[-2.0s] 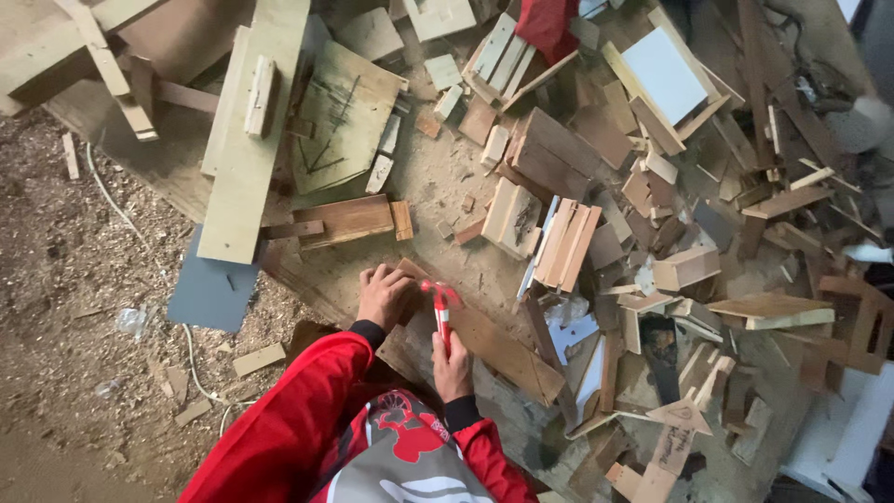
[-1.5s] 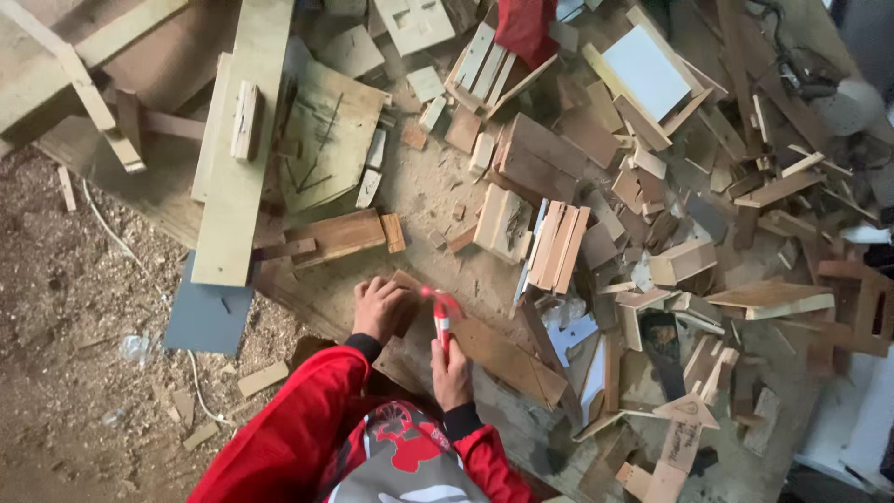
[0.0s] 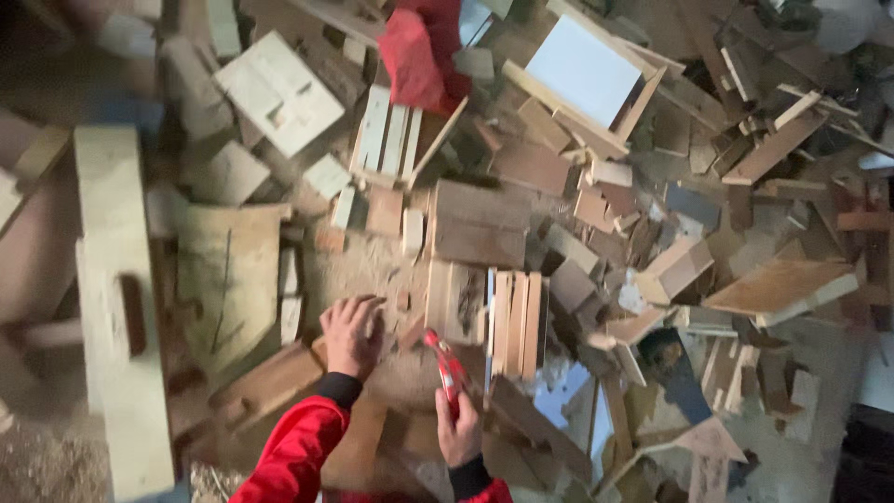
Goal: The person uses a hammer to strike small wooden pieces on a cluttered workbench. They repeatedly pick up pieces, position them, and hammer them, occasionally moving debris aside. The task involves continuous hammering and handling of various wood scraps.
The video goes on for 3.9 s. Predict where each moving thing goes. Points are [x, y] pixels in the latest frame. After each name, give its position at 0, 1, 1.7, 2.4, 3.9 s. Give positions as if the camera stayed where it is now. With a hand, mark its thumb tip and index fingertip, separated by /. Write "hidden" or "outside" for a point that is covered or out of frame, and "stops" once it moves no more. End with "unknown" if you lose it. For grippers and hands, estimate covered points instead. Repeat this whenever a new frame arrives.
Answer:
red claw hammer: [448, 372] [439, 396] [489, 384] [540, 300] outside
open brown wooden box: [479, 225] [422, 245] [377, 250] [389, 191] [389, 191]
left hand: [379, 316]/[382, 298] [407, 270]/[389, 251] [369, 284]/[364, 279] [493, 215]/[504, 208] outside
right hand: [441, 394]/[445, 388] [425, 417]/[443, 403] [481, 406]/[498, 390] [531, 308]/[544, 302] outside

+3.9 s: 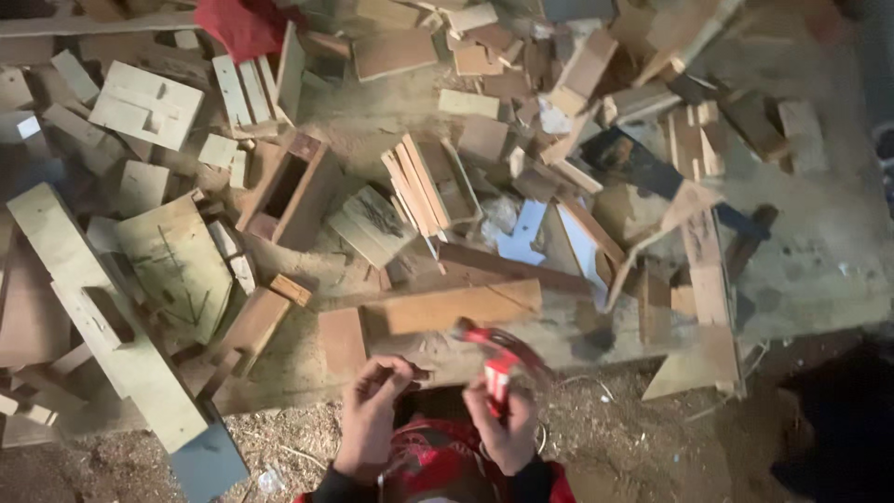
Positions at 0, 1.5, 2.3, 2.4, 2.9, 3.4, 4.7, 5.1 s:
red claw hammer: [499, 366] [279, 320] [302, 274] [301, 278] [359, 266] [485, 299] [666, 374] [598, 298]
brown wooden block with thin stick handle: [251, 330] [251, 330] [269, 310] [265, 306] [317, 275] [429, 295] [414, 323] [374, 326]
small orange-brown wood block: [291, 291] [291, 291] [339, 268] [345, 265] [379, 249] hidden [495, 314] [471, 319]
left hand: [405, 370]/[410, 371] [145, 412]/[146, 408] [111, 428]/[111, 425] [108, 428]/[110, 424] [161, 429]/[164, 418] [292, 380]/[302, 368] [502, 324]/[508, 308] [528, 333]/[530, 327]
right hand: [471, 390]/[473, 389] [265, 346]/[277, 343] [303, 284]/[317, 267] [305, 291]/[317, 269] [360, 275]/[388, 254] [486, 308]/[509, 293] [655, 349]/[643, 347] [603, 314]/[606, 328]

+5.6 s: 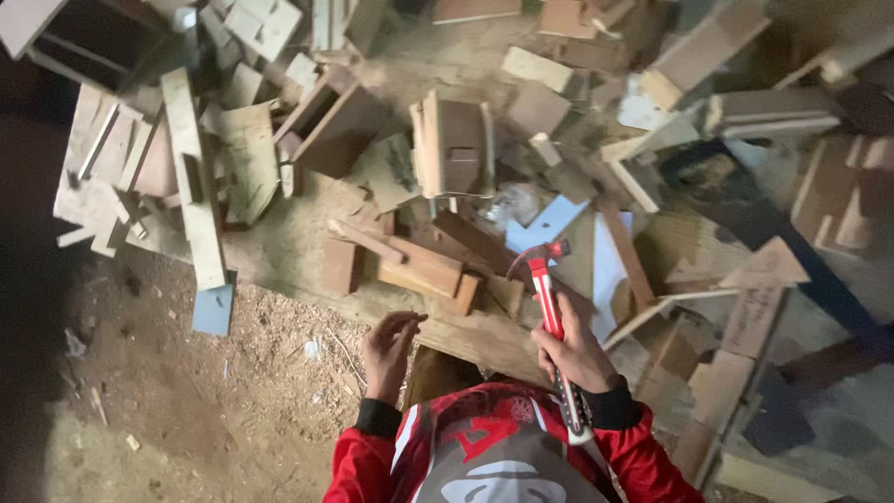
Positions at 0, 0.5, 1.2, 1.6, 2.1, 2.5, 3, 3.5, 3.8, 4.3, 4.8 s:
red claw hammer: [546, 296] [390, 262] [466, 289] [468, 263] [462, 280] [409, 283] [375, 280] [332, 233] [347, 215] [345, 225] [372, 249]
brown wooden block with thin stick handle: [418, 268] [418, 268] [418, 268] [401, 249] [400, 260] [366, 254] [340, 260] [355, 242] [321, 214] [351, 219] [350, 272]
small orange-brown wood block: [467, 293] [467, 293] [467, 293] [450, 269] [445, 291] [424, 295] [396, 297] [397, 245] [377, 212] [400, 213] [402, 229]
left hand: [416, 321]/[417, 314] [300, 251]/[299, 226] [337, 246]/[338, 227] [399, 282]/[412, 225] [391, 284]/[403, 236] [346, 271]/[353, 222] [318, 249]/[320, 218] [349, 259]/[348, 218] [298, 229]/[283, 180] [321, 248]/[314, 207] [328, 243]/[338, 254]
right hand: [534, 335]/[535, 305] [375, 289]/[392, 263] [449, 310]/[467, 300] [455, 291]/[476, 281] [452, 303]/[472, 284] [392, 319]/[411, 292] [353, 343]/[366, 360] [302, 289]/[309, 303] [332, 276]/[339, 293] [315, 275]/[327, 278] [362, 285]/[375, 296]

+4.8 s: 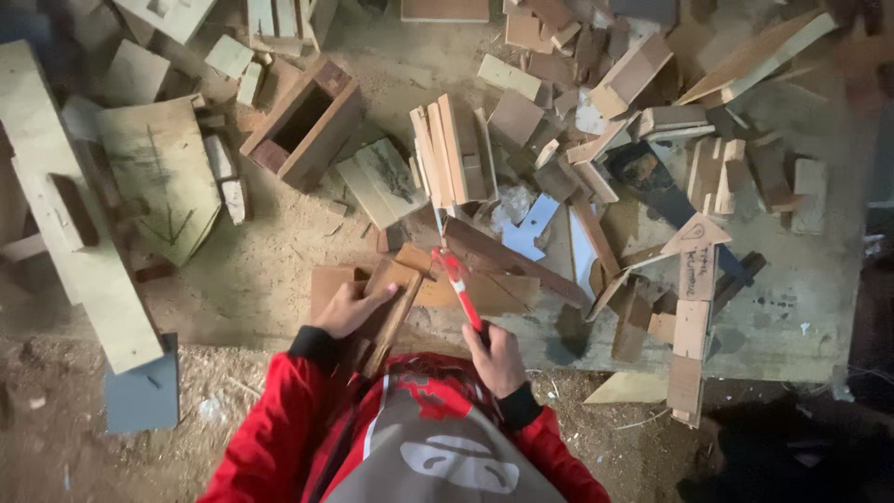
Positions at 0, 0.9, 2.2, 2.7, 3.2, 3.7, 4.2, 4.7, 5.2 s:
red claw hammer: [460, 291] [459, 284] [466, 342] [454, 305] [437, 298] [463, 354] [450, 298] [464, 286] [473, 282]
brown wooden block with thin stick handle: [383, 316] [388, 313] [378, 317] [378, 322] [367, 308] [375, 318] [371, 307] [323, 250] [290, 220]
small orange-brown wood block: [416, 260] [401, 251] [404, 254] [400, 255] [382, 231] [388, 245] [392, 232] [369, 219] [347, 206]
left hand: [390, 292]/[380, 301] [396, 294]/[386, 298] [366, 293]/[383, 303] [367, 294]/[394, 318] [357, 281]/[385, 300] [363, 300]/[390, 328] [370, 287]/[392, 297] [421, 348]/[422, 342] [275, 251]/[264, 197]
right hand: [466, 329]/[472, 337] [473, 316]/[479, 324] [477, 346]/[483, 343] [477, 326]/[487, 324] [466, 321]/[476, 314] [476, 339]/[482, 330] [479, 314]/[488, 313] [488, 312]/[497, 303] [489, 314]/[495, 316]

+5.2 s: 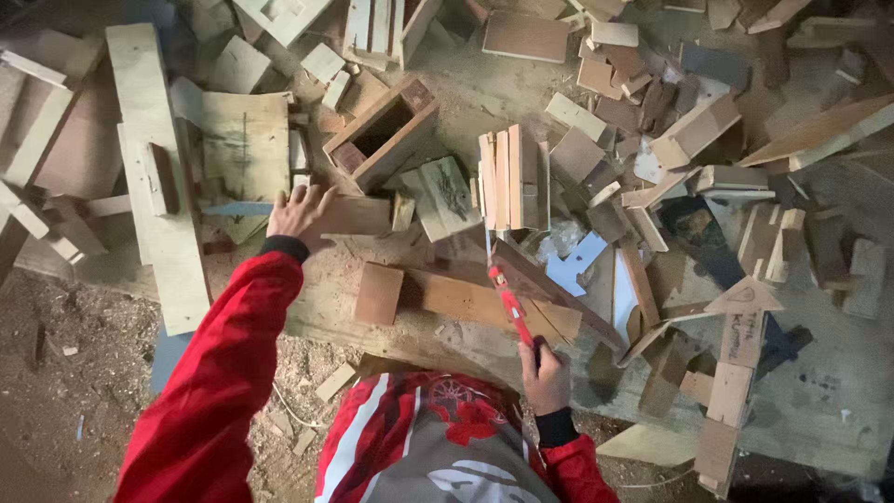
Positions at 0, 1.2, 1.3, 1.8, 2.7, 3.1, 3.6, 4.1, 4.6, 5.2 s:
red claw hammer: [511, 307] [469, 328] [469, 337] [488, 310] [521, 313] [560, 317] [520, 325] [470, 361] [512, 358] [537, 358]
brown wooden block with thin stick handle: [349, 215] [409, 331] [414, 335] [434, 337] [403, 309] [405, 298] [418, 263] [384, 261] [361, 227] [361, 227]
small orange-brown wood block: [402, 212] [436, 280] [441, 279] [457, 291] [469, 363] [469, 363] [469, 363] [452, 359] [487, 378] [450, 331]
left hand: [329, 241]/[331, 189] [398, 363]/[401, 309] [399, 367]/[404, 313] [408, 377]/[423, 330] [375, 350]/[386, 292] [383, 347]/[392, 280] [386, 270]/[406, 247] [367, 288]/[377, 248] [442, 351]/[431, 306] [436, 306]/[453, 325]
right hand: [523, 341]/[528, 345] [488, 365]/[501, 367] [488, 368]/[501, 365] [510, 359]/[521, 352] [526, 353]/[532, 356] [547, 356]/[536, 357] [508, 357]/[513, 372] [473, 389]/[486, 362] [494, 409]/[493, 383] [524, 400]/[515, 404]

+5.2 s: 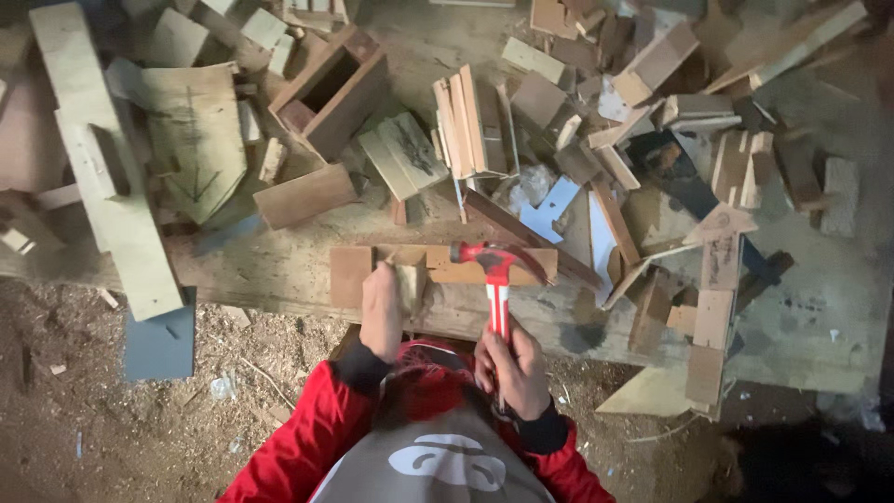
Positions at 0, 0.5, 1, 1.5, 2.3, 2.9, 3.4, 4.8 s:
red claw hammer: [499, 293] [530, 315] [490, 300] [513, 310] [511, 295] [558, 290] [487, 296] [570, 264]
small orange-brown wood block: [409, 281] [404, 260] [416, 253] [424, 249] [426, 233] [438, 233] [432, 262] [471, 323]
left hand: [389, 255]/[413, 276] [359, 227]/[413, 244] [379, 221]/[413, 237] [398, 209]/[439, 240] [396, 198]/[425, 220] [439, 250]/[426, 225] [439, 265]/[438, 248] [477, 336]/[469, 325]
right hand: [491, 335]/[483, 342] [510, 347]/[495, 349] [499, 353]/[496, 344] [516, 354]/[515, 336] [505, 324]/[500, 305] [533, 317]/[525, 312] [485, 321]/[494, 325] [555, 296]/[564, 296]

